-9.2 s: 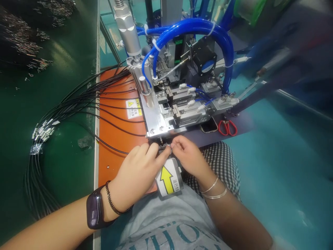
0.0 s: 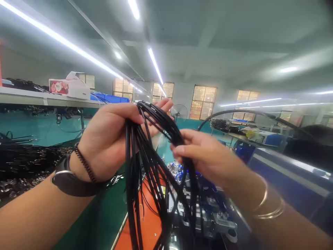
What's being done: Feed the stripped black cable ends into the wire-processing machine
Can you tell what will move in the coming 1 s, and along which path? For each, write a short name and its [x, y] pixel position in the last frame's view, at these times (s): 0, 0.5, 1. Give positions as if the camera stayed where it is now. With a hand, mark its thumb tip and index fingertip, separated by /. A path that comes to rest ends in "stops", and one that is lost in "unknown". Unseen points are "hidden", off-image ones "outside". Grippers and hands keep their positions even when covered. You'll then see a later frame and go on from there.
bundle of black cables: [148, 149] [98, 127] [119, 154]
left hand: [148, 120]/[165, 101] [102, 99]/[126, 90] [116, 113]/[127, 102]
right hand: [171, 152]/[168, 146] [217, 222]/[213, 225] unknown

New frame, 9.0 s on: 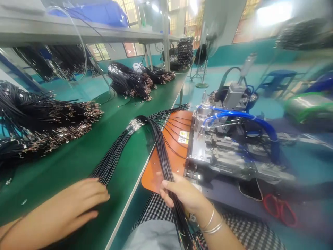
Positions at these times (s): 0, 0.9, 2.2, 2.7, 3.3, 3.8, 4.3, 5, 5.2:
bundle of black cables: [152, 126] [162, 125] [162, 121] [165, 126] [165, 125] [166, 125] [165, 126] stops
single black cable: hidden hidden hidden hidden hidden [191, 170] [192, 171] [197, 170] [198, 171]
left hand: [93, 207]/[110, 200] [170, 151]/[183, 153] unknown
right hand: [163, 181]/[158, 176] [180, 161]/[158, 176] [187, 164]/[185, 172] [193, 176]/[189, 177] [203, 178]/[203, 175] [200, 177]/[197, 177] [200, 176]/[197, 176] [203, 175]/[199, 175] [204, 174]/[203, 180]

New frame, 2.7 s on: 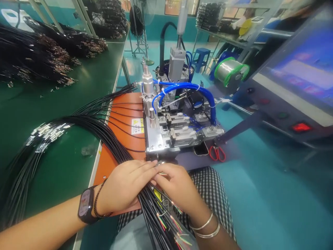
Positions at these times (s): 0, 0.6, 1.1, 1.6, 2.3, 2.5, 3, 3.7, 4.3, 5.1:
single black cable: hidden hidden [152, 168] [155, 167] [160, 164] [162, 165] [162, 166] [163, 164] [161, 165] [134, 142]
left hand: [147, 182]/[157, 169] [156, 169]/[156, 171] [149, 174]/[154, 167] [152, 172]/[155, 168] [150, 172]/[161, 162] [151, 172]/[160, 168] [152, 171]/[161, 167] [150, 172]/[162, 167] [146, 170]/[149, 173] [144, 180]/[149, 179]
right hand: [155, 175]/[151, 179] [166, 171]/[165, 167] [163, 171]/[160, 173] [163, 170]/[160, 170] [166, 167]/[161, 168] [166, 164]/[167, 169] [168, 165]/[168, 170] [167, 162]/[167, 165] [166, 162]/[166, 163] [170, 174]/[167, 166]

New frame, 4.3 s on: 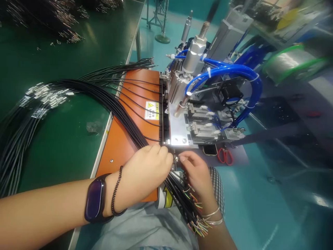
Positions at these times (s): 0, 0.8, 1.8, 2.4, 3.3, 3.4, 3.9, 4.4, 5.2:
bundle of black cables: [101, 96] [101, 94] [98, 90] [117, 96] [105, 94] [105, 94] [107, 94] [110, 96] [111, 97]
single black cable: [172, 158] [146, 127] stops
single black cable: hidden hidden [168, 160] [170, 161] [173, 159] [174, 160] [176, 159] [173, 158] [174, 157]
left hand: [160, 162]/[162, 166] [156, 172]/[160, 171] [152, 164]/[159, 164] [161, 159]/[163, 162] [166, 164]/[166, 168] [166, 164]/[165, 168] [162, 169]/[176, 158] [155, 167]/[173, 161] [157, 165]/[176, 160]
right hand: [181, 156]/[179, 157] [184, 170]/[183, 162] [180, 170]/[173, 166] [181, 169]/[177, 168] [180, 166]/[178, 162] [184, 163]/[181, 163] [183, 160]/[179, 162] [181, 162]/[180, 164] [182, 157]/[180, 159]

